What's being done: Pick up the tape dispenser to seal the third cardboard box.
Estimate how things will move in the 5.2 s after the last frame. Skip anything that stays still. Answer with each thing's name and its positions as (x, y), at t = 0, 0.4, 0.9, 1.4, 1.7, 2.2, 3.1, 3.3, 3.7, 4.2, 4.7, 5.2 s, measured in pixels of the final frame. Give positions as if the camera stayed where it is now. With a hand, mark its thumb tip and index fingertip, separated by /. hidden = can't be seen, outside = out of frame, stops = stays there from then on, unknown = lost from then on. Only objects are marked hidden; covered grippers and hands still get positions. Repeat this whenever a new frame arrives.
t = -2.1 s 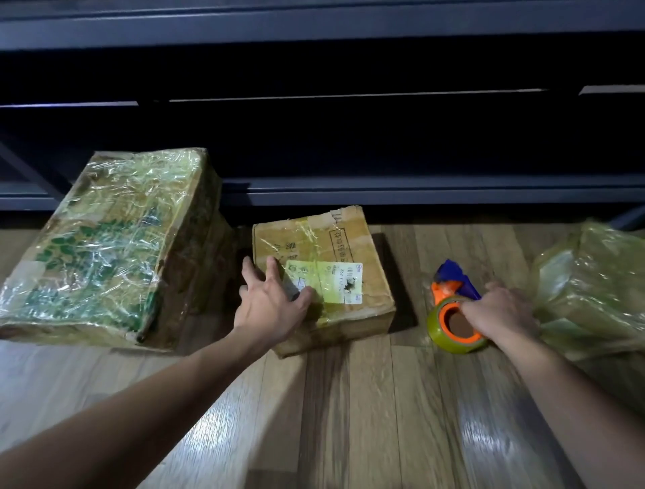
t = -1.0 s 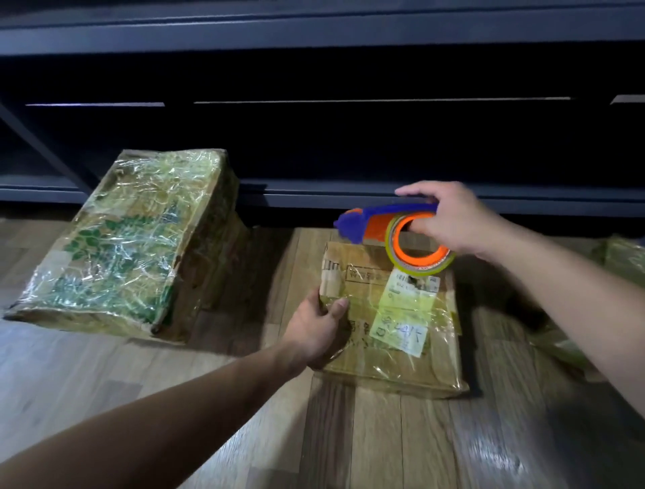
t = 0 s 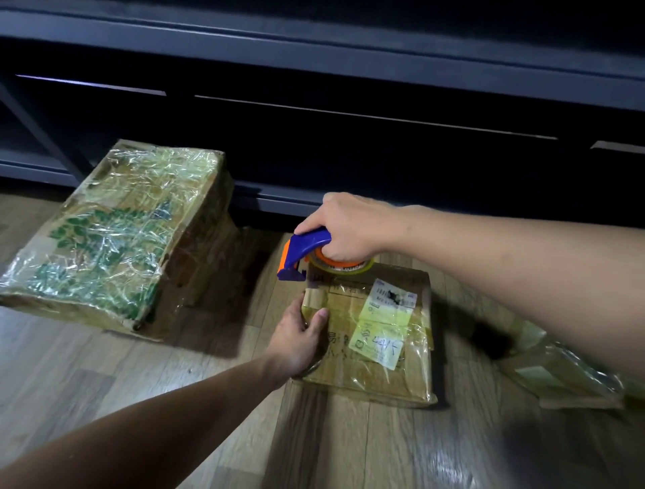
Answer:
small cardboard box with shipping label: (368, 331) (369, 332) (368, 334) (366, 334) (365, 334) (366, 335) (366, 322) (363, 331) (365, 329) (362, 328) (332, 314) (326, 312)
blue and orange tape dispenser: (322, 250) (328, 253) (336, 260) (334, 268) (330, 268) (333, 266) (432, 279) (426, 284) (423, 276) (432, 285) (407, 280) (452, 293)
left hand: (323, 308)/(314, 292) (323, 306)/(305, 288) (323, 307)/(316, 293) (324, 310)/(322, 302) (326, 312)/(324, 301) (328, 305)/(324, 299) (316, 307)/(308, 282) (318, 308)/(308, 280) (326, 306)/(302, 255) (368, 337)/(351, 276) (340, 364)/(341, 272) (337, 353)/(326, 271)
right hand: (324, 240)/(289, 236) (325, 239)/(293, 230) (331, 250)/(300, 235) (330, 257)/(297, 249) (315, 255)/(293, 247) (326, 254)/(301, 246) (431, 286)/(404, 254) (423, 289)/(403, 257) (417, 278)/(403, 253) (436, 297)/(415, 267) (411, 301)/(395, 264) (463, 317)/(443, 281)

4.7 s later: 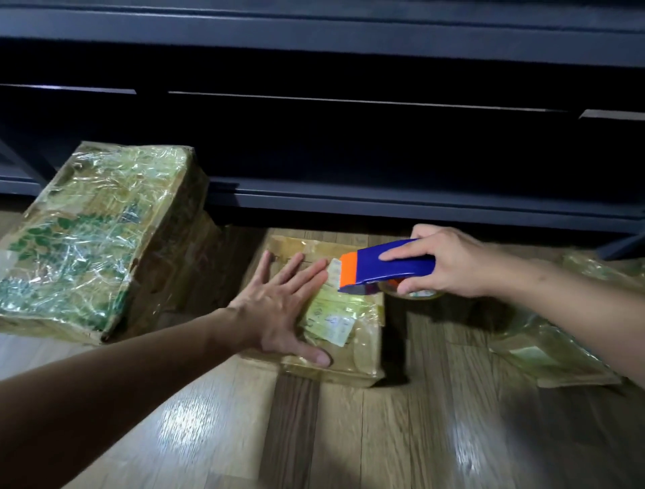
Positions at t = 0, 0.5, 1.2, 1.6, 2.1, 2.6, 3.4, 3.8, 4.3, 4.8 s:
small cardboard box with shipping label: (317, 309) (311, 307) (293, 293) (238, 281) (227, 278) (256, 281) (295, 290) (286, 295) (283, 301) (282, 312)
blue and orange tape dispenser: (392, 267) (439, 277) (402, 261) (271, 213) (267, 207) (355, 231) (338, 216) (294, 226) (351, 257) (320, 266)
left hand: (328, 360)/(326, 264) (323, 348)/(310, 264) (358, 307)/(330, 239) (265, 273)/(231, 212) (276, 284)/(198, 207) (299, 282)/(219, 224) (292, 260)/(271, 213) (252, 275)/(260, 243) (239, 285)/(252, 257) (267, 295)/(238, 254)
right hand: (397, 289)/(379, 251) (452, 302)/(429, 266) (408, 270)/(388, 227) (282, 206)/(252, 160) (282, 199)/(242, 159) (372, 241)/(341, 184) (357, 217)/(319, 169) (314, 234)/(280, 185) (361, 265)/(335, 219) (327, 260)/(298, 243)

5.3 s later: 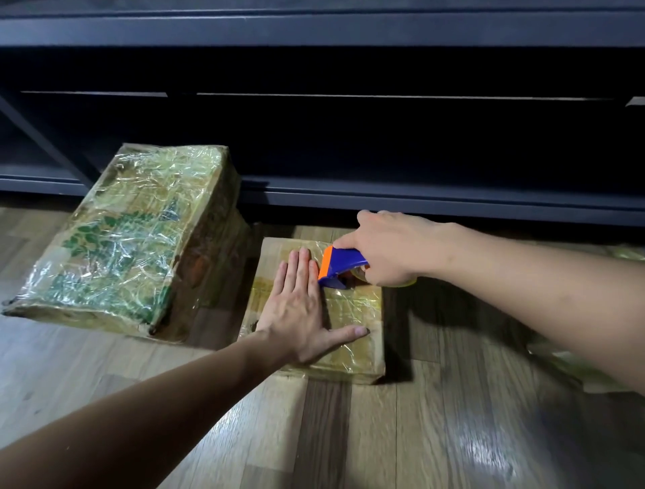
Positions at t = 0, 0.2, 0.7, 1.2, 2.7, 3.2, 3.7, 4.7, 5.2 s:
small cardboard box with shipping label: (315, 310) (315, 309) (315, 309) (317, 308) (287, 276) (325, 288) (326, 287) (337, 285) (318, 274)
blue and orange tape dispenser: (356, 263) (366, 260) (379, 261) (443, 267) (324, 182) (327, 202) (368, 208) (418, 211) (468, 200)
left hand: (364, 326)/(310, 255) (365, 325)/(311, 255) (364, 327)/(310, 255) (364, 324)/(308, 254) (279, 238)/(283, 200) (338, 250)/(306, 222) (351, 279)/(301, 204) (398, 283)/(341, 205) (352, 264)/(304, 201)
right hand: (357, 269)/(331, 241) (365, 274)/(355, 234) (383, 272)/(372, 242) (446, 278)/(428, 248) (285, 181)/(291, 168) (289, 201)/(291, 182) (351, 204)/(339, 184) (400, 209)/(378, 184) (464, 193)/(428, 176)

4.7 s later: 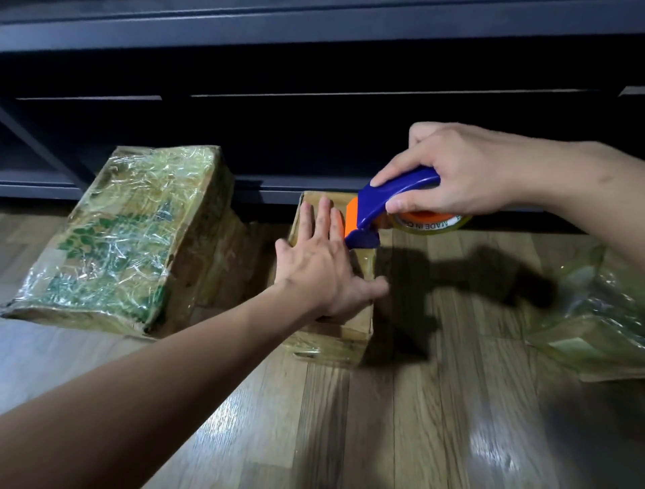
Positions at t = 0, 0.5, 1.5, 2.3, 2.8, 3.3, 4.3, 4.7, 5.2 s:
small cardboard box with shipping label: (330, 279) (310, 269) (269, 273) (378, 306) (374, 301) (363, 307) (303, 294) (290, 306) (244, 313)
blue and orange tape dispenser: (405, 203) (453, 190) (331, 221) (372, 235) (421, 225) (470, 244) (389, 229) (318, 223) (285, 230)
left hand: (390, 276)/(332, 201) (343, 258)/(296, 197) (291, 218)/(262, 167) (326, 254)/(316, 226) (370, 303)/(331, 240) (409, 293)/(359, 231) (327, 266)/(332, 215) (270, 273)/(285, 223) (283, 269)/(248, 223)
right hand: (386, 201)/(366, 178) (447, 182)/(415, 167) (323, 227)/(315, 196) (357, 247)/(344, 223) (422, 235)/(401, 220) (474, 261)/(445, 235) (388, 244)/(372, 207) (293, 228)/(285, 202) (264, 233)/(257, 211)

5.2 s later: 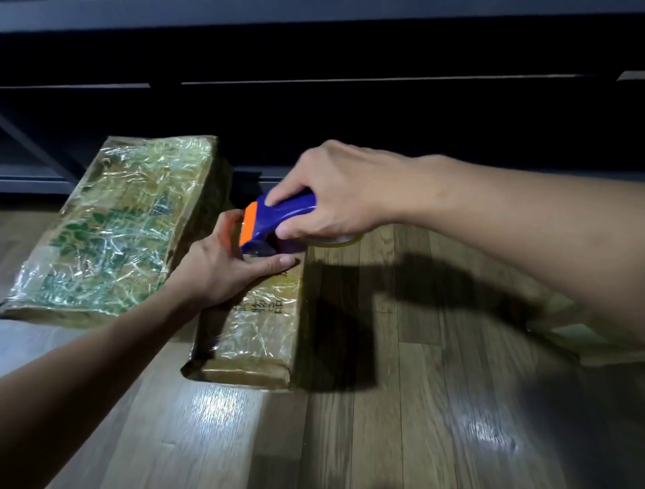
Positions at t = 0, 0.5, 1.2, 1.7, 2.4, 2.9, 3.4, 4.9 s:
small cardboard box with shipping label: (250, 308) (256, 301) (292, 300) (337, 334) (310, 339) (319, 334) (316, 335) (298, 328)
blue and orange tape dispenser: (292, 222) (370, 236) (381, 212) (329, 260) (467, 271) (450, 284) (454, 284) (319, 228)
left hand: (289, 263)/(250, 216) (281, 246)/(255, 204) (304, 205)/(280, 217) (302, 242)/(320, 269) (274, 256)/(277, 275) (374, 289)/(356, 244) (397, 320)/(392, 244) (294, 289)/(280, 251)
right hand: (271, 225)/(262, 203) (365, 249)/(347, 210) (359, 219)/(344, 188) (317, 267)/(305, 244) (475, 286)/(443, 258) (460, 301)/(432, 268) (463, 299)/(429, 266) (279, 252)/(271, 218)

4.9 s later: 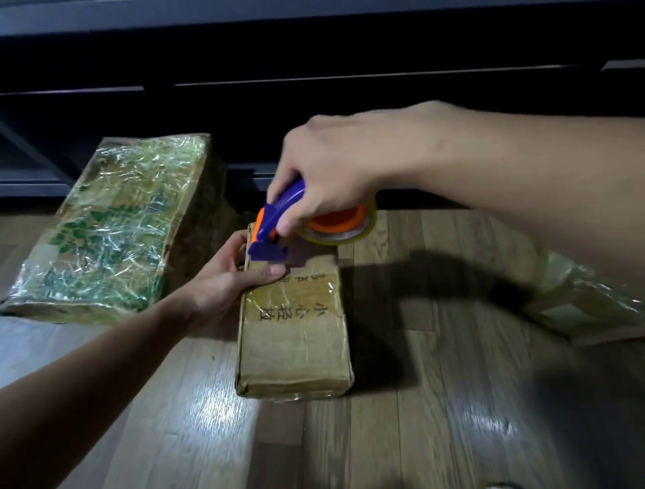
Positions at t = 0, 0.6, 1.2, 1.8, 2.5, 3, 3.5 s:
small cardboard box with shipping label: (293, 315) (297, 306) (304, 303) (328, 313) (354, 324) (354, 319) (358, 324)
blue and orange tape dispenser: (308, 214) (421, 222) (394, 216) (343, 205) (302, 268) (416, 239) (446, 245)
left hand: (287, 275)/(274, 243) (287, 274)/(278, 242) (372, 286)/(308, 205) (321, 275)/(289, 215) (341, 309)/(299, 269) (346, 305)/(282, 248) (347, 301)/(310, 258)
right hand: (270, 237)/(263, 206) (416, 240)/(388, 208) (382, 241)/(361, 204) (301, 225)/(297, 184) (285, 274)/(294, 247) (414, 254)/(390, 230) (452, 264)/(419, 236)

